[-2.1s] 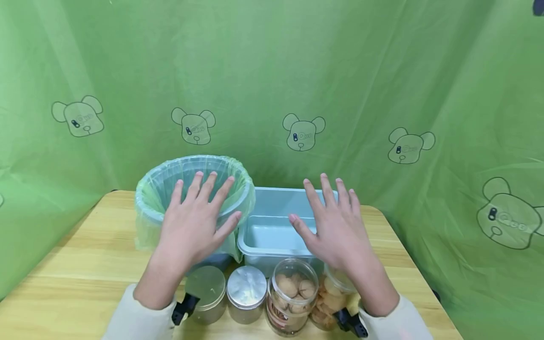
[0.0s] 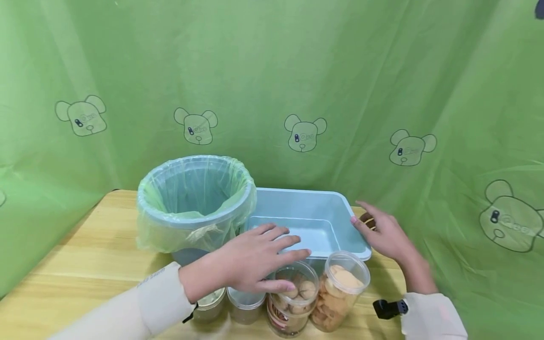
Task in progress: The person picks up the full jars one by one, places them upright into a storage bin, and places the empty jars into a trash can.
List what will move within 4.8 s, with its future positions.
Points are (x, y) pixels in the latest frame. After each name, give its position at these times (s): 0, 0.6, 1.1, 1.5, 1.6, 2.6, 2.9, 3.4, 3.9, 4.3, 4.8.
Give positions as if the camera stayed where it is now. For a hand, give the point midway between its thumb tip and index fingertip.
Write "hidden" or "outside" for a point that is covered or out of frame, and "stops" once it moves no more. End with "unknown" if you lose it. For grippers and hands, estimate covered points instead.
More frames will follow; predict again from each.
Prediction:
clear jar of walnuts: (292, 300) (292, 300) (292, 300) (292, 300) (292, 299) (292, 303) (291, 304) (293, 304) (293, 299) (294, 284) (296, 255)
left hand: (315, 268) (320, 283) (323, 289) (322, 290) (322, 289) (322, 295) (320, 296) (319, 297) (321, 286) (325, 272) (327, 240)

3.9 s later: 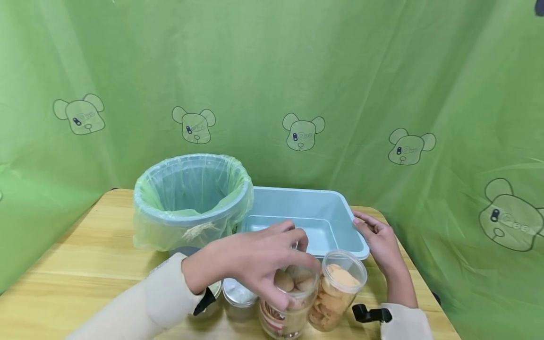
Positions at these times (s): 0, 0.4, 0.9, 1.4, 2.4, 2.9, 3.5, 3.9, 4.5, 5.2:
clear jar of walnuts: (288, 297) (288, 283) (291, 253) (297, 220) (292, 219) (286, 225) (283, 232) stops
left hand: (317, 285) (321, 270) (323, 238) (326, 209) (323, 209) (316, 218) (313, 225) (314, 227) (314, 227) (318, 227)

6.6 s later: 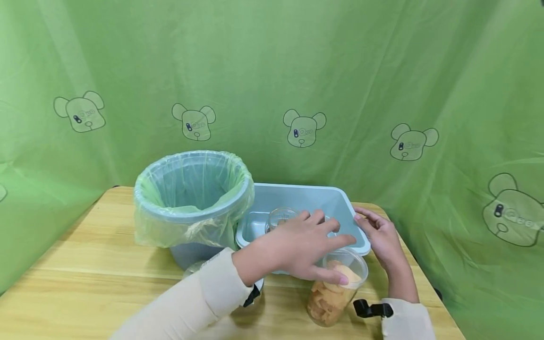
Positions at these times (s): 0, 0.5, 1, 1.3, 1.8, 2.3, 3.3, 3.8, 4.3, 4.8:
clear jar of orange crackers: (336, 288) (336, 288) (336, 288) (335, 289) (335, 288) (336, 287) (344, 276) (354, 258) (359, 233) (344, 212)
left hand: (364, 259) (379, 275) (380, 281) (378, 280) (375, 281) (375, 281) (388, 266) (401, 247) (407, 213) (389, 189)

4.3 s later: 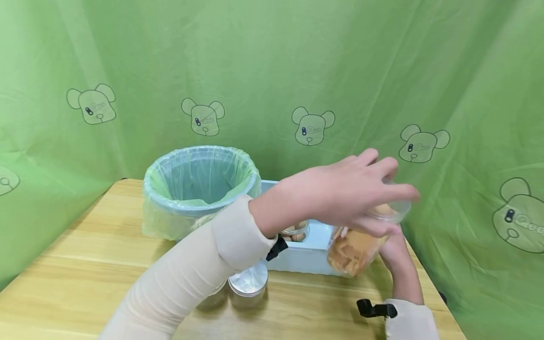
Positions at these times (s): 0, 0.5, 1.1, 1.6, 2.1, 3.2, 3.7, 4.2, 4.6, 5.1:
clear jar of orange crackers: (366, 232) (352, 211) (341, 211) (335, 220) (332, 225) stops
left hand: (417, 214) (398, 190) (382, 193) (374, 205) (369, 214) (364, 223) (364, 225) (364, 224) (364, 222) (361, 207)

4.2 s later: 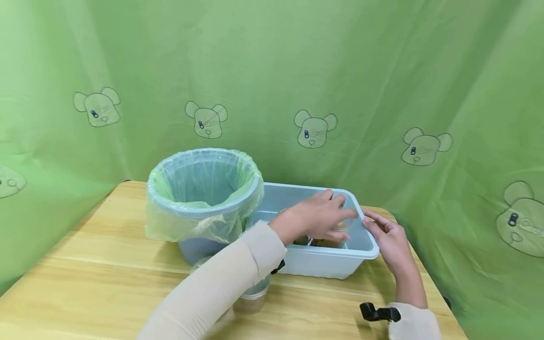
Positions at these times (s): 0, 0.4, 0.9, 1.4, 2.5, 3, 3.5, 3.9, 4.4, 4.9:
left hand: (366, 227) (366, 225) (363, 210) (337, 193) (248, 174) (205, 168) (176, 167) (172, 171) stops

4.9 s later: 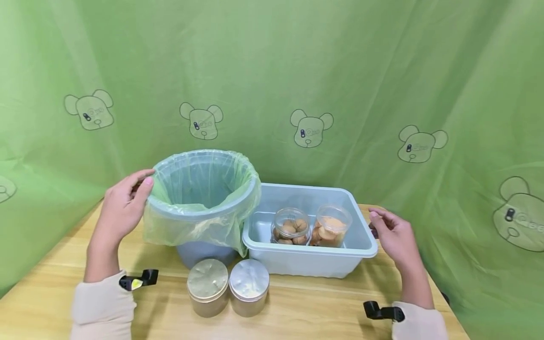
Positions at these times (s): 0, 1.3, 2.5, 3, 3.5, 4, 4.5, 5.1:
empty jar with silver lid: (249, 287) (249, 287) (249, 287) (247, 290) (251, 294) (255, 300) (255, 300) (254, 285)
right hand: (383, 210) (299, 218) (244, 293) (245, 295) (251, 300) (255, 308) (256, 309) (254, 290)

